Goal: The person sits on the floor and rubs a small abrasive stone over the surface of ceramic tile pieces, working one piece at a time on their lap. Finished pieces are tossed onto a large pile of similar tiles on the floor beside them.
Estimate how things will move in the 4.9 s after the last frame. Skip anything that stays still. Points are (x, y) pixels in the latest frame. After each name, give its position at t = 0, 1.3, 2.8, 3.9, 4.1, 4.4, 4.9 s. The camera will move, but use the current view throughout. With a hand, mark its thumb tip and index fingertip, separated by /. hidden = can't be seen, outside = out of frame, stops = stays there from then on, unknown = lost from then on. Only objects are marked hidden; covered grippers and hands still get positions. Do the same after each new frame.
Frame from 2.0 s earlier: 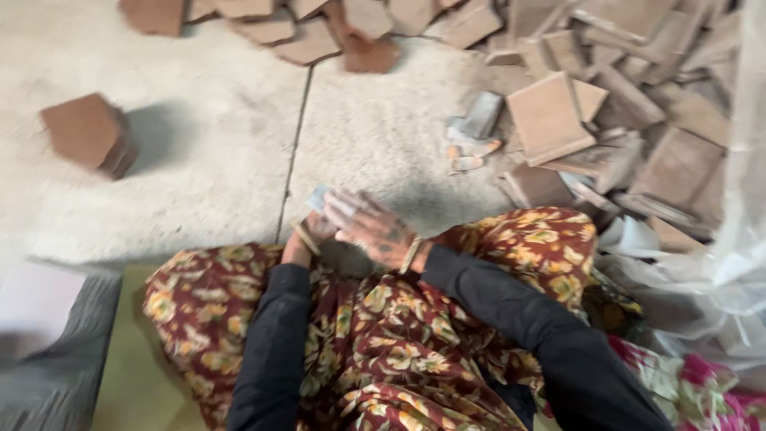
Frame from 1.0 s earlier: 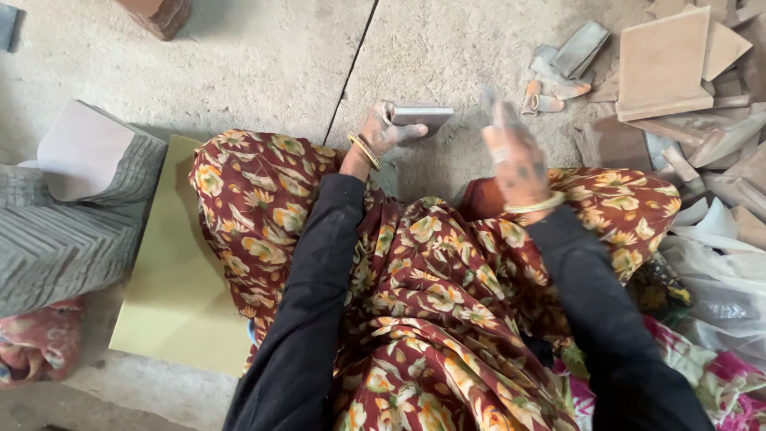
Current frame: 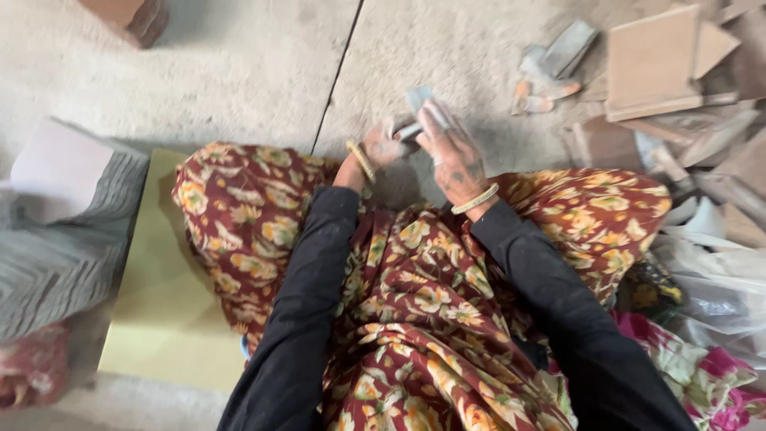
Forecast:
small grey abrasive block: (423, 103) (406, 100) (393, 111) (372, 117) (361, 120) (354, 113) (354, 124)
brown ceramic tile piece: (409, 131) (384, 127) (418, 115) (387, 113) (380, 112) (374, 110) (374, 112)
left hand: (415, 148)/(424, 116) (400, 138)/(406, 127) (412, 137)/(420, 114) (366, 125)/(377, 121) (387, 136)/(392, 113) (392, 136)/(394, 105) (391, 141)/(389, 103)
right hand: (422, 142)/(422, 115) (419, 140)/(407, 106) (427, 160)/(406, 124) (392, 169)/(378, 132) (388, 161)/(371, 132) (387, 161)/(363, 129) (392, 158)/(365, 137)

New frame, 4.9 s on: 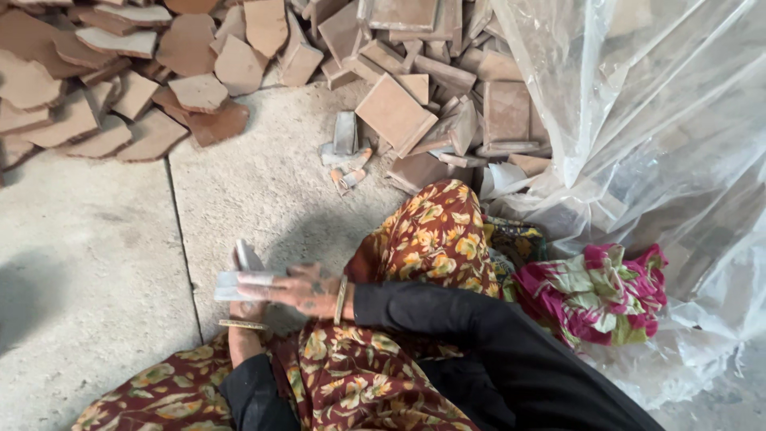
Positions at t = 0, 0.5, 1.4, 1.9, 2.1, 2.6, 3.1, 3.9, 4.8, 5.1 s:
small grey abrasive block: (232, 286) (264, 246) (255, 263) (258, 242) (260, 267) (267, 263) (264, 240) (286, 214) (263, 266) (256, 267)
brown ceramic tile piece: (249, 261) (247, 265) (261, 247) (269, 269) (275, 249) (292, 240) (282, 261) (281, 251) (297, 243) (302, 243)
left hand: (278, 272)/(257, 245) (272, 282)/(238, 245) (282, 266)/(282, 265) (289, 265)/(284, 243) (293, 274)/(284, 245) (307, 260)/(305, 248) (302, 265)/(297, 246) (300, 271)/(277, 227) (310, 269)/(296, 241) (316, 270)/(306, 247)
right hand: (285, 286)/(248, 289) (288, 264)/(277, 245) (292, 280)/(259, 273) (291, 263)/(255, 253) (304, 278)/(263, 272) (315, 264)/(278, 265) (306, 257)/(267, 249) (318, 222)/(289, 210) (317, 271)/(271, 268) (314, 276)/(268, 275)

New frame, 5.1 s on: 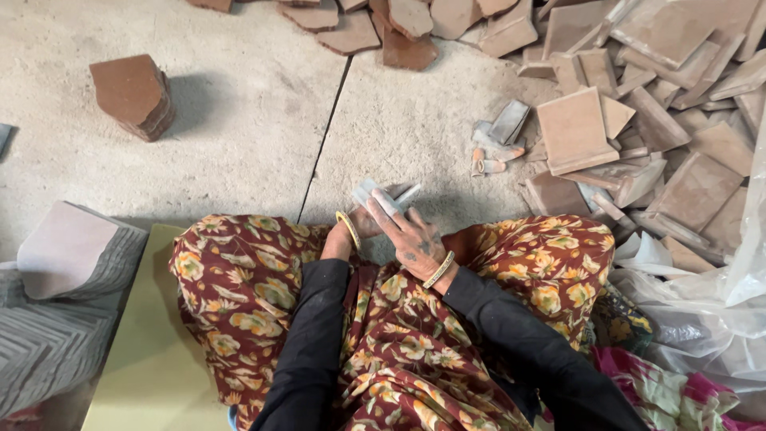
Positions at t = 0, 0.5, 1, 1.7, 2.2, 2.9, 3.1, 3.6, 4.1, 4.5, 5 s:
small grey abrasive block: (367, 194) (371, 198) (410, 165) (382, 184) (377, 190) (383, 186) (385, 186) (389, 196) (365, 182) (368, 177) (380, 170)
brown ceramic tile piece: (403, 198) (401, 196) (393, 196) (373, 202) (377, 214) (373, 205) (373, 203) (370, 214) (347, 222) (348, 216) (369, 214)
left hand: (401, 227)/(404, 203) (391, 229)/(390, 214) (399, 220)/(398, 199) (381, 221)/(377, 197) (380, 221)/(381, 206) (374, 218)/(378, 196) (379, 211)/(381, 190) (378, 225)/(372, 209) (366, 233)/(364, 225) (364, 226)/(359, 229) (380, 224)/(375, 217)
right hand: (405, 231)/(374, 206) (410, 224)/(378, 202) (438, 209)/(412, 176) (392, 208)/(388, 184) (403, 211)/(383, 186) (393, 210)/(391, 191) (387, 207)/(391, 190) (389, 200)/(393, 178) (358, 202)/(377, 168) (367, 200)/(386, 164) (374, 197)/(382, 172)

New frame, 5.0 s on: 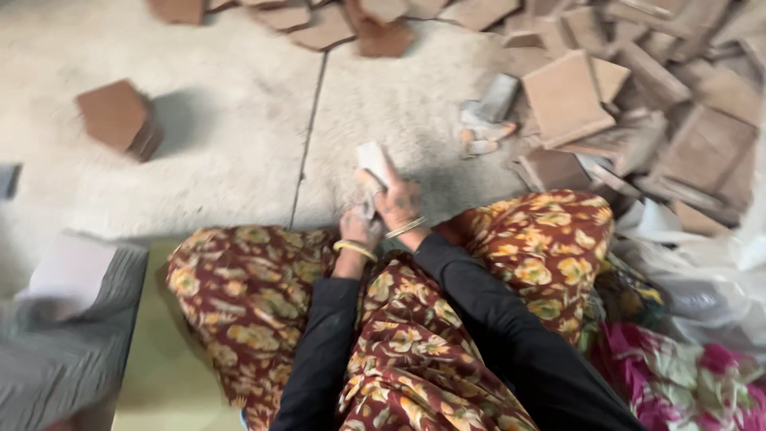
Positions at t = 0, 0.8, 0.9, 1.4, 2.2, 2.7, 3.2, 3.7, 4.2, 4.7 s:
small grey abrasive block: (372, 163) (395, 147) (390, 155) (377, 167) (378, 161) (374, 176) (350, 172) (375, 155) (363, 202) (369, 202)
brown ceramic tile piece: (369, 207) (382, 198) (381, 202) (386, 213) (381, 203) (378, 210) (374, 209) (370, 208) (379, 184) (390, 182)
left hand: (381, 217)/(375, 210) (391, 214)/(381, 188) (393, 216)/(380, 194) (397, 219)/(387, 207) (390, 214)/(386, 207) (397, 215)/(386, 211) (364, 201)/(371, 202) (380, 215)/(373, 200) (382, 205)/(375, 197) (390, 209)/(382, 201)
right hand: (369, 190)/(374, 164) (382, 152)/(391, 136) (382, 165)/(387, 152) (381, 177)/(385, 157) (379, 186)/(385, 169) (375, 185)/(381, 169) (358, 197)/(359, 174) (381, 185)/(381, 159) (395, 213)/(365, 193) (375, 215)/(376, 190)

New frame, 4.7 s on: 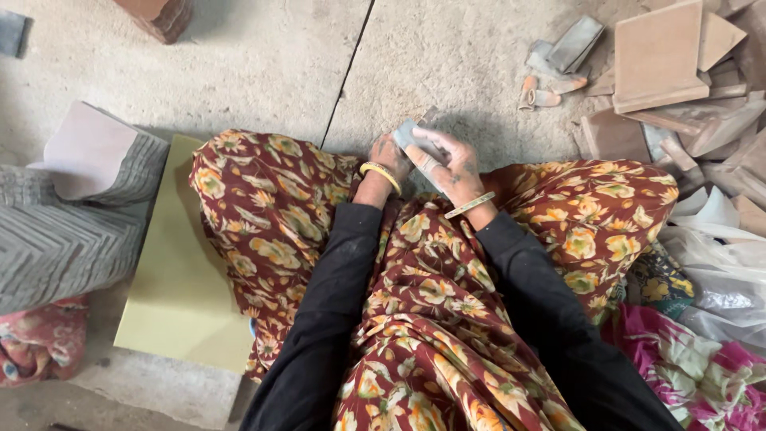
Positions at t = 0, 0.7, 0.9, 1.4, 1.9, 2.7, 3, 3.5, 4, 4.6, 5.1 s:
small grey abrasive block: (409, 136) (400, 121) (397, 117) (393, 119) (409, 109) (421, 96) (424, 100) (423, 105) (419, 110) (426, 101) (432, 96)
brown ceramic tile piece: (427, 122) hidden hidden hidden (417, 151) (421, 143) (424, 145) (413, 149) (421, 154) (422, 156) (423, 141)
left hand: (421, 151)/(415, 141) (419, 168)/(417, 155) (422, 160)/(419, 146) (423, 155)/(415, 150) (419, 167)/(416, 150) (414, 165)/(413, 140) (419, 164)/(414, 153) (413, 159)/(412, 148) (425, 171)/(416, 153) (420, 178)/(414, 149) (419, 167)/(415, 138)
right hand: (413, 152)/(419, 125) (407, 120)/(412, 102) (403, 121)/(409, 106) (401, 125)/(406, 107) (425, 122)/(423, 95) (430, 101)/(435, 82) (433, 113)/(432, 91) (432, 110)/(435, 91) (441, 116)/(437, 100) (434, 120)/(438, 94) (438, 100)/(436, 84)

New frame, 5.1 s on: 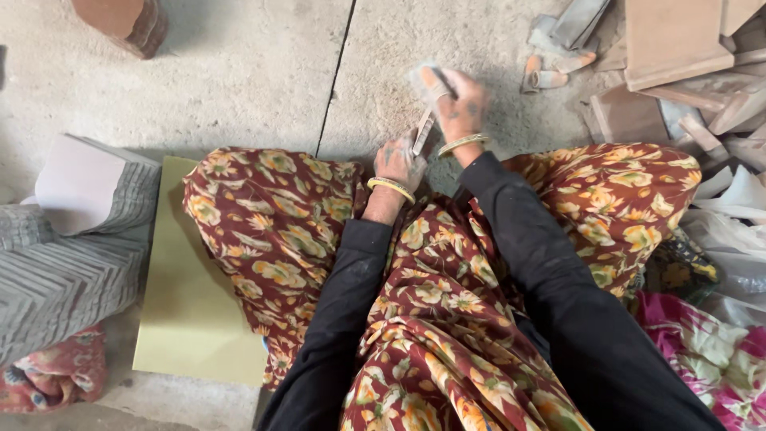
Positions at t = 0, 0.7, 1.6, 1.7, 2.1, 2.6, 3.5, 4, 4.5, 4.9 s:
small grey abrasive block: (429, 83) (424, 89) (416, 114) (415, 116) (419, 111) (413, 99) (395, 107) (404, 119) (427, 106) (430, 105)
brown ceramic tile piece: (424, 129) (428, 131) (412, 160) (412, 160) (430, 147) (422, 137) (408, 143) (417, 152) (427, 149) (430, 150)
left hand: (421, 157)/(415, 126) (424, 163)/(415, 136) (428, 179)/(412, 131) (426, 181)/(424, 134) (437, 183)/(420, 125) (428, 181)/(405, 132) (414, 170)/(403, 119) (423, 165)/(423, 147) (429, 174)/(426, 128) (432, 175)/(434, 127)
right hand: (436, 87)/(433, 70) (437, 100)/(430, 75) (433, 128)/(431, 96) (432, 132)/(428, 101) (435, 113)/(431, 95) (426, 97)/(419, 83) (414, 102)/(409, 87) (426, 113)/(419, 101) (437, 109)/(432, 94) (437, 105)/(440, 84)

